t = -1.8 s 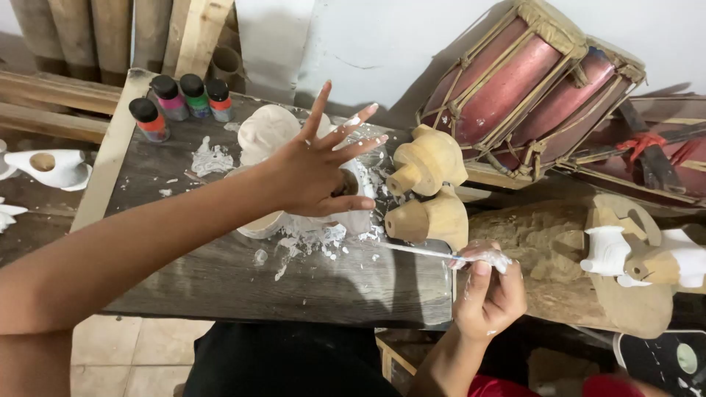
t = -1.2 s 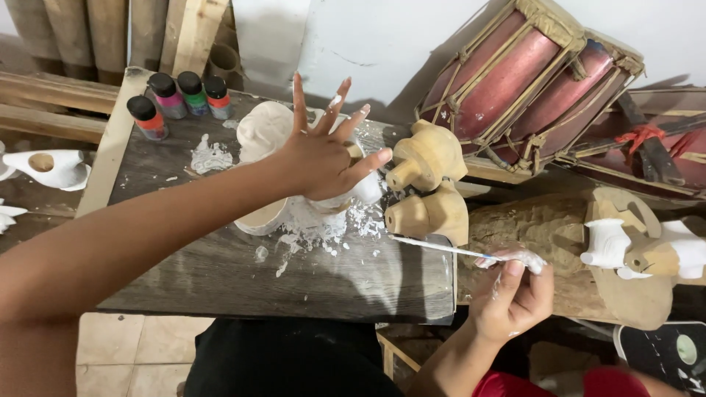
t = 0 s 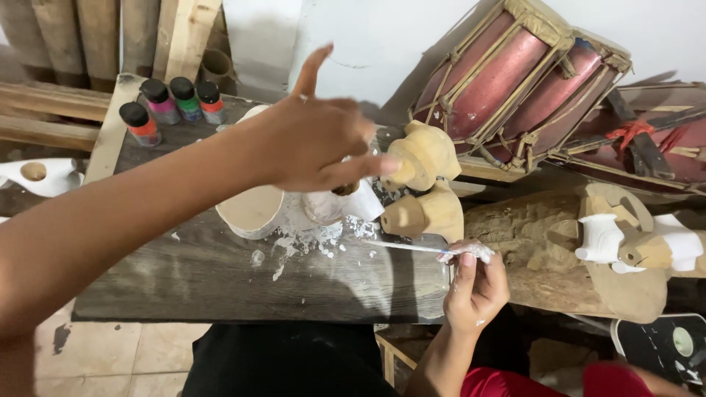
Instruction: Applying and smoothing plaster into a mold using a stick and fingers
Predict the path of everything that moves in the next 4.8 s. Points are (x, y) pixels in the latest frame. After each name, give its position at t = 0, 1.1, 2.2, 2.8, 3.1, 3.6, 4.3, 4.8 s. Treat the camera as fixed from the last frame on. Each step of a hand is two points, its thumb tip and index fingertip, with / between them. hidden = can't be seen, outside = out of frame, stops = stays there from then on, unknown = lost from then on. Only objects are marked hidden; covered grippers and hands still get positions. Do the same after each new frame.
thin plaster-coated brush: (417, 248) (405, 219) (390, 232) (295, 205) (264, 196) (269, 214) (395, 230) (383, 239)
white cup of plaster: (250, 207) (250, 207) (250, 207) (250, 207) (246, 200) (257, 213) (278, 227) (280, 225)
white-coated wooden puppet torso: (350, 200) (356, 179) (359, 189) (352, 185) stops
left hand: (392, 165)/(323, 176) (382, 186)/(336, 180) (369, 165)/(328, 190) (257, 245)/(170, 213) (284, 235)/(208, 194) (286, 240)/(223, 188) (301, 256)/(259, 203) (302, 257)/(252, 202)
right hand: (470, 255)/(455, 253) (451, 231)/(443, 226) (434, 244)/(425, 239) (317, 218)/(309, 207) (266, 203)/(261, 202) (283, 220)/(262, 218) (441, 249)/(431, 247) (423, 253)/(412, 251)

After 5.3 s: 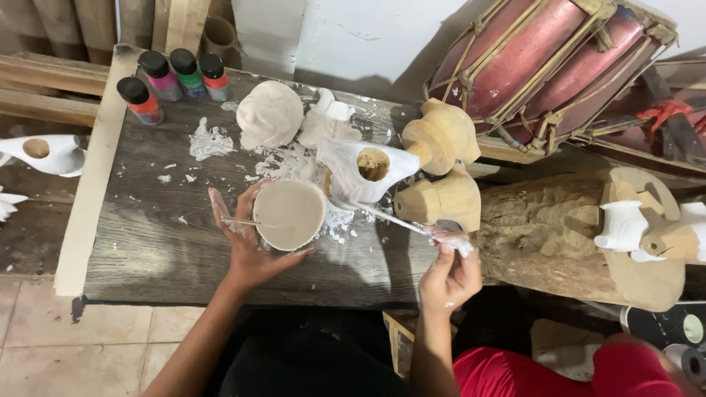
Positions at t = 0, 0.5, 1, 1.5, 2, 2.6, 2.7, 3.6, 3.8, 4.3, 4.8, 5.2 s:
thin plaster-coated brush: (402, 223) (413, 214) (391, 224) (400, 218) (407, 217) (397, 222) (400, 220) (400, 219) (404, 220) (408, 207) (405, 211) (399, 223)
left hand: (315, 247)/(228, 186) (310, 251)/(255, 184) (312, 250)/(229, 184) (309, 245)/(208, 191) (316, 245)/(268, 192) (311, 240)/(204, 207) (311, 243)/(207, 203) (313, 243)/(205, 193) (313, 245)/(207, 193) (313, 242)/(212, 186) (315, 245)/(263, 189) (311, 244)/(240, 183)
right hand: (448, 242)/(437, 241) (455, 235)/(447, 232) (435, 240)/(425, 241) (457, 238)/(450, 237) (460, 232)/(454, 231) (445, 238)/(437, 238) (447, 234)/(439, 233) (434, 243)/(423, 237) (443, 243)/(431, 235) (430, 223)/(422, 218) (436, 233)/(427, 225) (434, 245)/(423, 240)

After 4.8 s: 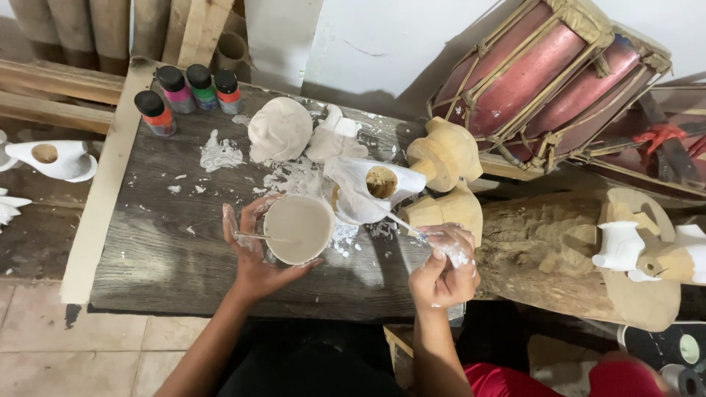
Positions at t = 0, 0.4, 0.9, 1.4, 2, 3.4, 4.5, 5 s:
thin plaster-coated brush: (410, 228) (404, 240) (408, 223) (405, 220) (406, 223) (310, 256) (415, 233) (423, 226)
left hand: (320, 259)/(271, 203) (316, 257)/(250, 197) (317, 263)/(270, 209) (315, 260)/(226, 202) (316, 260)/(269, 210) (311, 265)/(270, 229) (321, 267)/(273, 211) (320, 266)/(277, 206)
right hand: (441, 251)/(431, 243) (438, 263)/(427, 257) (428, 238)/(420, 233) (425, 233)/(417, 228) (432, 234)/(419, 228) (317, 262)/(313, 261) (467, 245)/(460, 245) (478, 238)/(471, 238)

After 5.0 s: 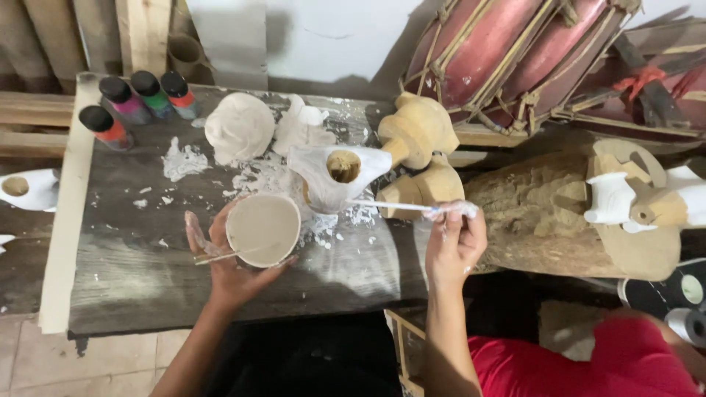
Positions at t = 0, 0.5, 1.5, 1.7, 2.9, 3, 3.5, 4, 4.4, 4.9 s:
thin plaster-coated brush: (399, 206) (375, 219) (393, 215) (384, 216) (388, 222) (381, 231) (386, 215) (366, 232) (357, 233) (342, 232)
right hand: (456, 211)/(450, 212) (411, 226)/(404, 226) (431, 225)/(423, 223) (425, 222)/(417, 220) (417, 239)/(408, 233) (414, 247)/(401, 244) (422, 238)/(414, 238) (399, 252)/(388, 246) (387, 252)/(375, 250) (364, 251)/(351, 246)

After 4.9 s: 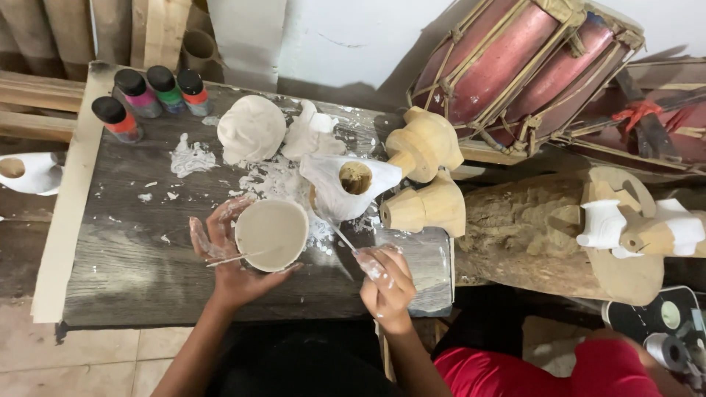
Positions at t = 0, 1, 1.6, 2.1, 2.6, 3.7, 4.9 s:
thin plaster-coated brush: (347, 243) (330, 229) (345, 247) (369, 243) (389, 236) (393, 220) (398, 231)
left hand: (303, 269)/(243, 209) (303, 275)/(238, 212) (295, 269)/(224, 211) (296, 271)/(242, 212) (303, 272)/(248, 216) (295, 266)/(244, 205) (291, 268)/(241, 206)
right hand: (369, 263)/(356, 257) (352, 262)/(339, 253) (367, 276)/(359, 266) (399, 264)/(387, 260) (415, 252)/(406, 252) (416, 238)/(409, 231) (418, 247)/(410, 237)

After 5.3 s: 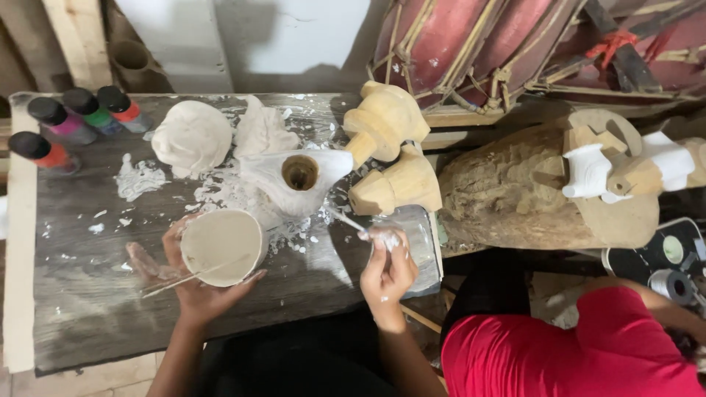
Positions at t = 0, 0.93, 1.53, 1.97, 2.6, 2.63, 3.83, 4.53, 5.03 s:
thin plaster-coated brush: (355, 225) (279, 226) (279, 228) (279, 229) (299, 249) (300, 250) (261, 262) (232, 244) (336, 220)
left hand: (261, 273)/(194, 227) (261, 258)/(195, 234) (261, 260)/(199, 229) (261, 269)/(195, 228) (255, 269)/(189, 228) (255, 270)/(188, 227) (253, 278)/(198, 229) (246, 267)/(202, 238) (262, 273)/(196, 229)
right hand: (380, 237)/(368, 235) (293, 263)/(285, 259) (293, 269)/(286, 260) (294, 277)/(285, 264) (322, 287)/(305, 277) (323, 289)/(307, 279) (310, 280)/(304, 275) (233, 251)/(231, 246) (396, 212)/(382, 211)

